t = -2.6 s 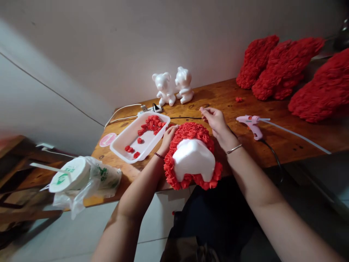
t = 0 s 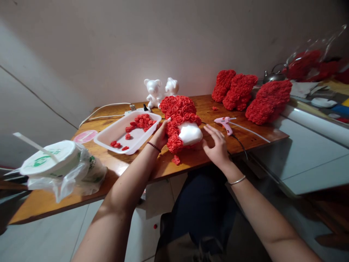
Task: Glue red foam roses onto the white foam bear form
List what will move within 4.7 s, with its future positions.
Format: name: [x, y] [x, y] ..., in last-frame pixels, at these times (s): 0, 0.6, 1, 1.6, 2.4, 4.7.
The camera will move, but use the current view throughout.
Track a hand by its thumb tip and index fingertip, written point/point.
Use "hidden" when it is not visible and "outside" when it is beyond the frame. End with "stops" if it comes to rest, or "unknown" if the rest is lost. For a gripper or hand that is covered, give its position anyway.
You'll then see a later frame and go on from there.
pink hot glue gun: [224, 123] [224, 121] [230, 112] [208, 133] [197, 133] hidden
right hand: [206, 139]/[204, 127] [221, 127]/[228, 125] [226, 118]/[229, 120] [206, 134]/[212, 138] [201, 135]/[204, 135] unknown

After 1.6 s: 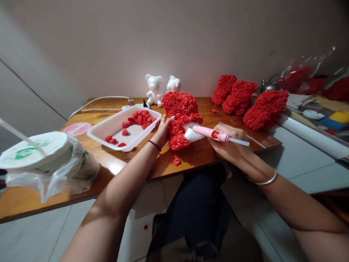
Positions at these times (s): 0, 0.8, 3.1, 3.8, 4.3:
pink hot glue gun: [213, 135] [201, 134] hidden [224, 137] [228, 137]
left hand: [175, 117]/[173, 114] [176, 118]/[172, 113] [175, 119]/[182, 117] [175, 120]/[182, 119] [173, 119]/[179, 120]
right hand: [210, 136]/[216, 140] [205, 136]/[208, 137] unknown

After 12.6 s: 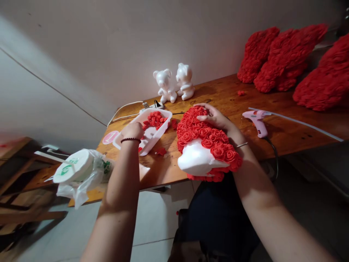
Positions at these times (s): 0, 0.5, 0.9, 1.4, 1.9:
red foam rose: hidden hidden [150, 116] [197, 143] [198, 143]

